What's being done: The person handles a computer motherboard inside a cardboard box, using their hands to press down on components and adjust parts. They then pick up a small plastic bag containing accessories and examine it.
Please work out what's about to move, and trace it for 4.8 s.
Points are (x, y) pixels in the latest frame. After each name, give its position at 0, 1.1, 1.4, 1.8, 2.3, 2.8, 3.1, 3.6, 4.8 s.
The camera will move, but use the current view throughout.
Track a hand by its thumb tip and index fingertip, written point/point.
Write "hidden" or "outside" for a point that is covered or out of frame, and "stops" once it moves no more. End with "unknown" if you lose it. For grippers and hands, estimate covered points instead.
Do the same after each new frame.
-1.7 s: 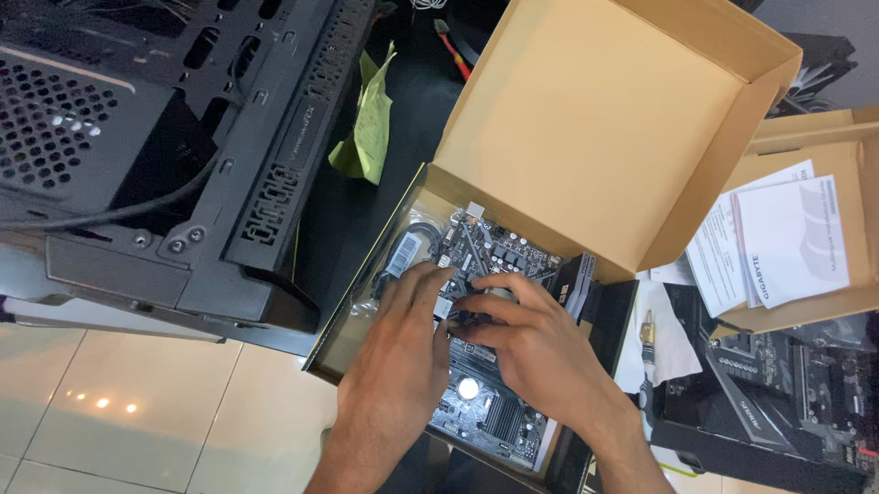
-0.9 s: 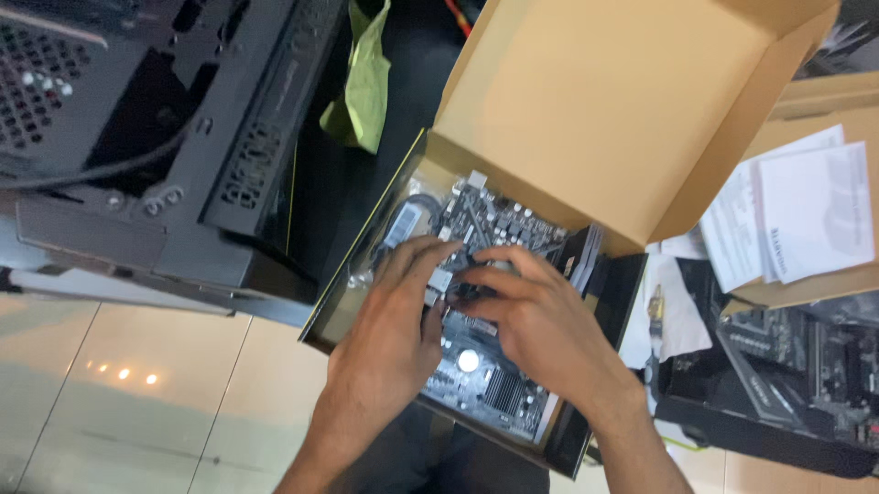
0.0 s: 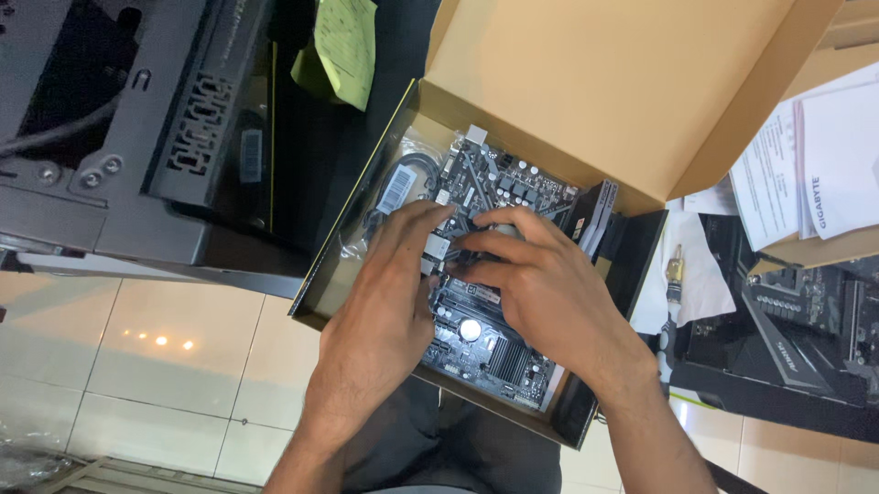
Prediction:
left hand: (415, 287)/(452, 210) (434, 293)/(441, 250) (490, 351)/(444, 300) (503, 353)/(452, 295) (539, 399)/(450, 293) (531, 388)/(450, 290) (525, 382)/(454, 289) (528, 386)/(453, 302) (510, 368)/(448, 302)
right hand: (499, 278)/(462, 279) (503, 284)/(473, 279) (507, 291)/(458, 278) (505, 308)/(459, 281) (517, 308)/(457, 272) (498, 358)/(465, 287) (499, 319)/(458, 280) (509, 310)/(462, 263) (530, 286)/(461, 268)

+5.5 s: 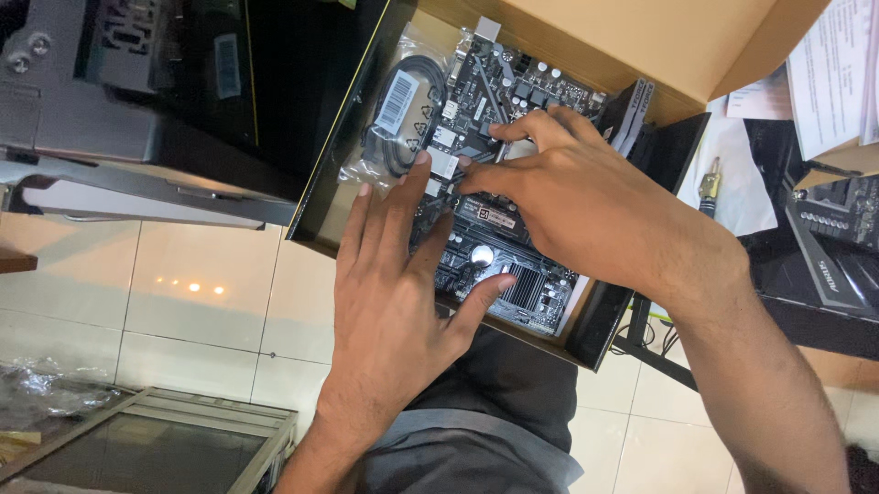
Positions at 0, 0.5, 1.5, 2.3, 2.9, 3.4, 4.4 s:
left hand: (515, 279)/(453, 217) (507, 290)/(430, 205) (425, 196)/(431, 200) (427, 207)/(422, 207) (411, 214)/(421, 212) (420, 208)/(420, 208) (432, 199)/(422, 205)
right hand: (535, 204)/(464, 185) (539, 213)/(475, 200) (548, 224)/(477, 208) (542, 233)/(465, 205) (539, 233)/(465, 207) (538, 228)/(475, 200) (526, 232)/(473, 202)

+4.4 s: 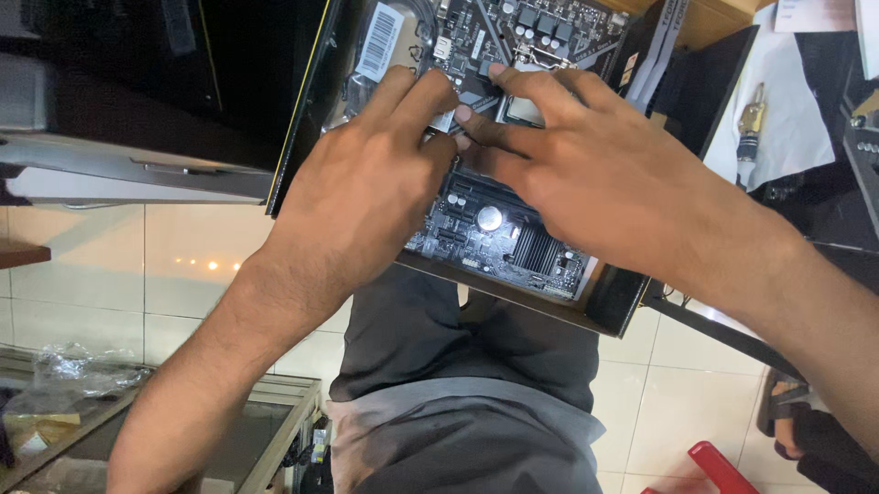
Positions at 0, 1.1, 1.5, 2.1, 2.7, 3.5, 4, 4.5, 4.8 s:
black motherboard with CPU and RAM: (522, 128) (522, 128) (524, 126) (535, 128) (537, 129) (539, 133) (531, 133) stops
left hand: (432, 155)/(421, 163) (454, 180)/(457, 145) (556, 294)/(484, 173) (619, 285)/(490, 194) (592, 264)/(479, 221) (433, 120)/(389, 55) (432, 188)/(498, 132) (466, 180)/(458, 182) (455, 191)/(451, 195)
right hand: (541, 186)/(479, 156) (550, 155)/(502, 111) (612, 147)/(567, 127) (697, 159)/(624, 173) (762, 158)/(664, 163) (710, 186)/(666, 139) (548, 226)/(496, 167) (568, 228)/(508, 172) (564, 233)/(519, 159)

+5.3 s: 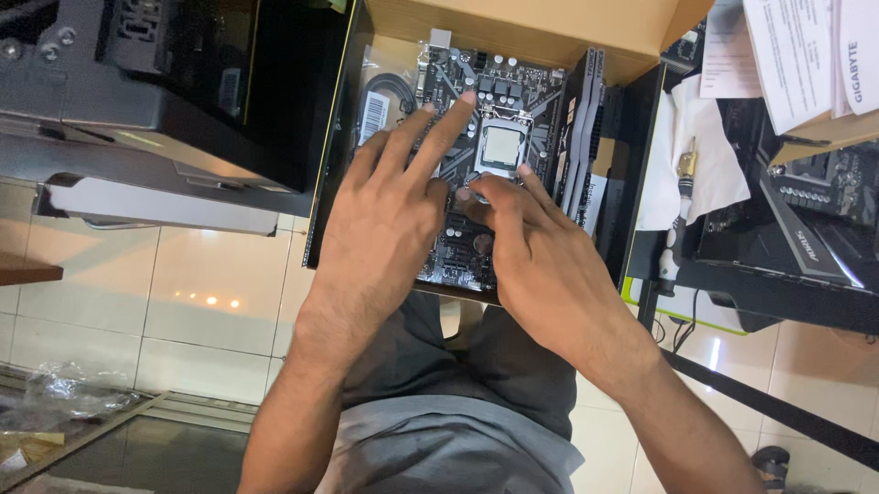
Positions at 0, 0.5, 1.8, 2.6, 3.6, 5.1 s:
left hand: (436, 190)/(425, 209) (439, 185)/(433, 198) (441, 188)/(450, 177) (421, 193)/(459, 118) (419, 187)/(446, 139) (435, 200)/(432, 207)
right hand: (526, 237)/(486, 186) (518, 240)/(486, 189) (509, 249)/(480, 203) (475, 212)/(461, 159) (456, 200)/(458, 163) (462, 199)/(460, 167)

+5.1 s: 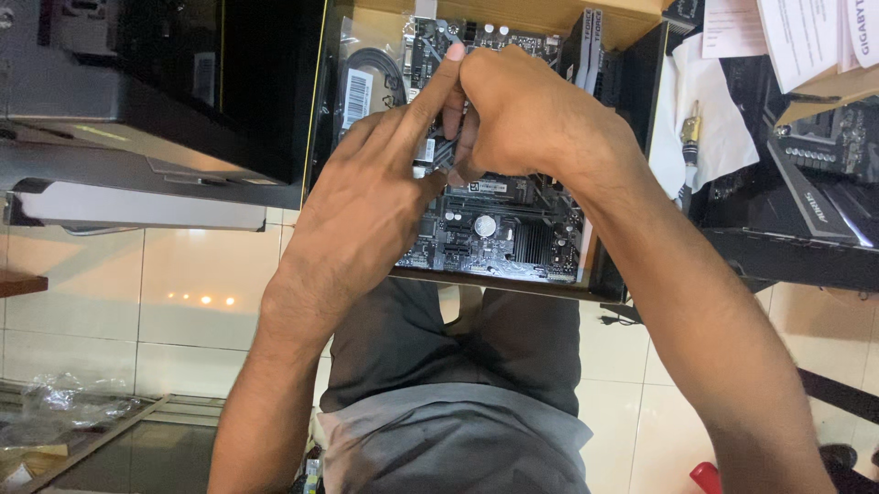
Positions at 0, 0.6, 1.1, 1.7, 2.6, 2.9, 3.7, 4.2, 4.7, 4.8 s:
left hand: (434, 182)/(432, 190) (425, 186)/(401, 207) (418, 216)/(426, 190) (496, 203)/(477, 212) (523, 212)/(499, 210) (537, 224)/(497, 214) (617, 80)/(623, 22) (628, 79)/(629, 26) (609, 222)/(564, 216) (584, 228)/(543, 214)
right hand: (463, 180)/(458, 146) (457, 191)/(454, 147) (558, 178)/(569, 123) (603, 198)/(618, 180) (620, 188)/(621, 173) (603, 202)/(611, 164) (576, 191)/(599, 154) (591, 205)/(605, 163) (644, 217)/(638, 200) (645, 217)/(638, 202)

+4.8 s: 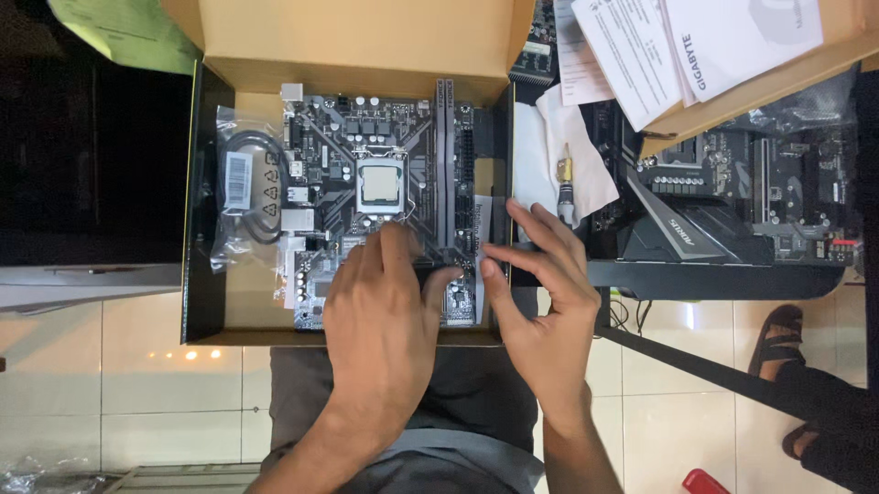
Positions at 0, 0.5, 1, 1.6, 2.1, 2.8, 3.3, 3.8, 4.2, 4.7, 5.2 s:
open cardboard motherboard box: (353, 148) (353, 148) (353, 148) (353, 148) (353, 148) (353, 148) (353, 148) (358, 95) stops
white Gigabyte manual and leaflets: (696, 45) (696, 45) (696, 45) (696, 45) (696, 45) (700, 17) (668, 5) stops
brown cardboard insert tray: (742, 55) (742, 55) (742, 55) (742, 55) (742, 55) (740, 12) outside outside stops
left hand: (458, 269)/(408, 263) (443, 263)/(414, 247) (433, 265)/(426, 251) (521, 259)/(510, 198) (508, 227)/(533, 169) (571, 248)/(585, 183) (557, 258)/(571, 194) (252, 205)/(229, 130) (321, 241)/(274, 171) (335, 245)/(257, 167) (277, 282)/(240, 204)
right hand: (489, 259)/(483, 245) (487, 266)/(484, 251) (482, 270)/(483, 253) (583, 238)/(595, 206) (547, 209)/(540, 159) (672, 43)/outside (679, 7)/outside (433, 197)/(434, 101) (404, 248)/(460, 137) (406, 249)/(459, 139) (400, 257)/(454, 150)

